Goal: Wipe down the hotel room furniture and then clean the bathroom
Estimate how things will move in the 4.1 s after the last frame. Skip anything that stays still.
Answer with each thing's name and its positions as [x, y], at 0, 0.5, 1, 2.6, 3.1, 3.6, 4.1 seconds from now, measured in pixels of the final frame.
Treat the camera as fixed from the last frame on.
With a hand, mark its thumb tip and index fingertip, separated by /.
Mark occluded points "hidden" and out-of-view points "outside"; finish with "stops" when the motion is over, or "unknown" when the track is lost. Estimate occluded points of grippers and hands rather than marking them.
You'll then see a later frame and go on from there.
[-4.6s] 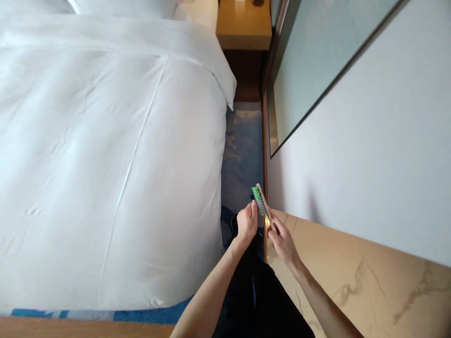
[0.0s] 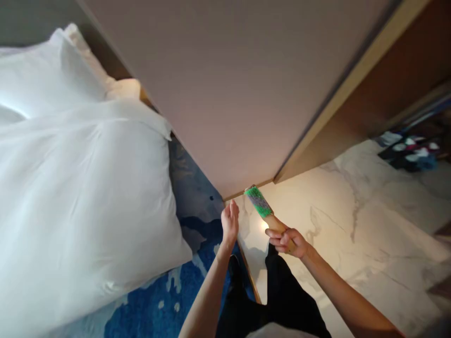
wooden hand brush with green bristles: [264, 209] [428, 196] outside [395, 143] [394, 144] [394, 144] hidden
left hand: [232, 201]/[233, 215] outside/[445, 176] outside unknown
right hand: [283, 245]/[269, 225] outside outside [409, 136]/[404, 139] unknown

